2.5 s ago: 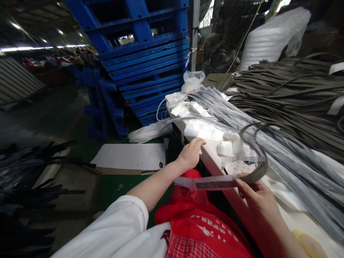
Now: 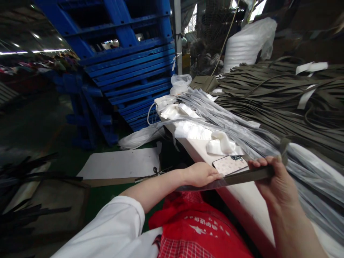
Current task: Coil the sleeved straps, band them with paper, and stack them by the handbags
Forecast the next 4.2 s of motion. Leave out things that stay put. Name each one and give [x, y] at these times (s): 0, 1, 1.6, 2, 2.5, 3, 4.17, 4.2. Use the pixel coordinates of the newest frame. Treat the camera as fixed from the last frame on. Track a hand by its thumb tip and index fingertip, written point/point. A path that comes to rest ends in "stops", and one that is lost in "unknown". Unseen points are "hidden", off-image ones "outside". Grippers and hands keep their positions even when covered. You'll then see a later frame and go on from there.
olive fabric strap: [242, 177] [252, 173] [250, 178] [249, 176] [246, 176] [267, 148] [284, 147] [284, 147]
clear plastic sleeve: [196, 188] [212, 187] [205, 191] [207, 186] [208, 184] [200, 172] [241, 168] [241, 168]
left hand: [223, 178]/[215, 184] [219, 173]/[210, 181] [228, 174]/[222, 183] [237, 170]/[230, 179] [242, 167]/[236, 175] [274, 136]/[261, 148] outside/[330, 112] outside/[332, 111]
right hand: [269, 156]/[262, 163] [235, 161]/[220, 161] [235, 166]/[219, 163] [254, 159]/[235, 159] [260, 156]/[242, 157] [302, 120]/[270, 124] unknown

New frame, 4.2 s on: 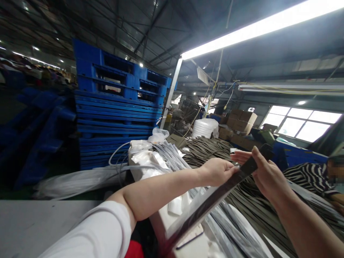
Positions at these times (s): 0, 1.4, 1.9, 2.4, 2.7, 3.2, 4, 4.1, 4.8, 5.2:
olive fabric strap: [212, 201] [206, 226] [198, 198] [211, 192] [232, 207] [277, 257] hidden hidden hidden hidden
clear plastic sleeve: [191, 219] [200, 235] [198, 198] [211, 192] [232, 207] [277, 257] hidden hidden hidden hidden
clear plastic sleeve: hidden hidden hidden hidden [170, 206] [184, 235] [182, 253] outside outside [186, 256]
left hand: [241, 170]/[230, 181] [235, 169]/[226, 175] [156, 132]/[154, 135] [176, 149]/[174, 148] [181, 204]/[181, 203] [193, 234]/[191, 231] [192, 234]/[189, 240] [191, 236]/[188, 242] outside outside
right hand: [252, 147]/[236, 153] [219, 183]/[208, 184] unknown

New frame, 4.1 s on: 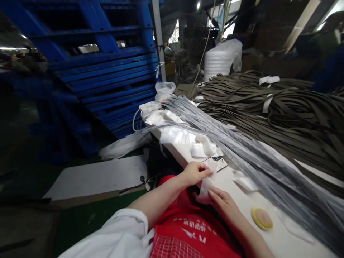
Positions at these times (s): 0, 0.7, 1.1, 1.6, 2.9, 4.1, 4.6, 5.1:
clear plastic sleeve: [206, 188] [208, 192] [212, 185] [211, 186] [186, 173] [200, 178] [199, 183] [210, 181]
left hand: [215, 173]/[212, 176] [218, 189]/[214, 190] [218, 193]/[213, 197] [219, 195]/[210, 194] [190, 180]/[193, 186] [199, 186]/[200, 191] [202, 184]/[205, 188] [213, 189]/[213, 192]
right hand: [209, 191]/[206, 199] [217, 183]/[220, 189] [238, 199]/[239, 195] [236, 198]/[236, 195] [205, 181]/[203, 183] [202, 190]/[195, 183] [201, 186]/[197, 189] [258, 219]/[259, 212]

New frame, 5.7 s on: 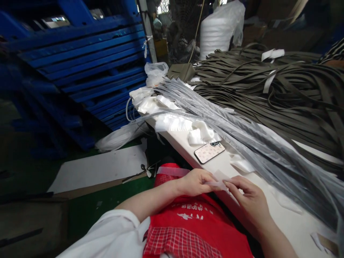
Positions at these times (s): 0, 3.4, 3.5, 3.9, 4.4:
clear plastic sleeve: [218, 181] [208, 164] [208, 165] [218, 189] [213, 197]
olive fabric strap: hidden hidden [273, 145] [217, 137] [230, 150]
left hand: [222, 191]/[225, 191] [207, 180]/[201, 185] [207, 174]/[205, 181] [219, 198]/[217, 206] [210, 206]/[209, 215]

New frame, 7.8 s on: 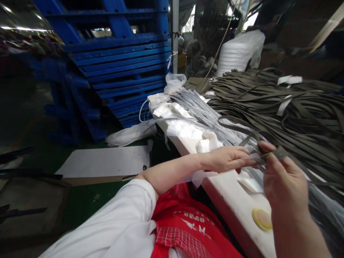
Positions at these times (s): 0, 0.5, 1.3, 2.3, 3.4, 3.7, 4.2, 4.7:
clear plastic sleeve: [236, 161] [216, 168] [230, 152] [208, 188] [224, 173] [231, 160] [221, 179] [210, 185]
olive fabric strap: [263, 149] [242, 162] [279, 148] [255, 167] [290, 164] [287, 150] [275, 161] [255, 167]
left hand: [252, 163]/[257, 172] [232, 177]/[230, 157] [253, 151]/[246, 162] [248, 168]/[240, 184] [273, 164]/[270, 179] [307, 139]/[301, 164] [267, 159]/[267, 178] [260, 159]/[256, 178]
right hand: [265, 155]/[261, 148] [255, 154]/[245, 165] outside/[334, 118] [279, 147]/[267, 155] [316, 147]/[285, 143] [327, 116]/[296, 120] [297, 132]/[279, 138] [272, 142]/[258, 153]

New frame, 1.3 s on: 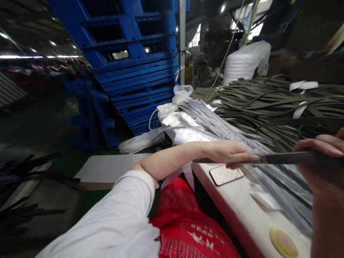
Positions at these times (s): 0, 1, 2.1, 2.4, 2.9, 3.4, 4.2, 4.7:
clear plastic sleeve: [236, 161] [216, 198] [231, 183] [238, 169] [228, 189] [217, 194] [230, 200] [259, 210]
olive fabric strap: [288, 158] [265, 178] [300, 175] [295, 160] [285, 172] [263, 177] [264, 181] [312, 198]
left hand: [260, 161]/[254, 172] [257, 178]/[250, 195] [283, 175]/[281, 190] [313, 149]/[309, 175] [276, 169]/[277, 190] [267, 169]/[266, 189] [265, 173]/[261, 191] [320, 190]/[297, 210]
right hand: outside/[343, 128] [288, 157]/[277, 165] [324, 157]/[293, 153] [330, 127]/[301, 130] [304, 141]/[287, 147] [278, 151]/[266, 163] [283, 156]/[251, 160] [336, 170]/[278, 165]

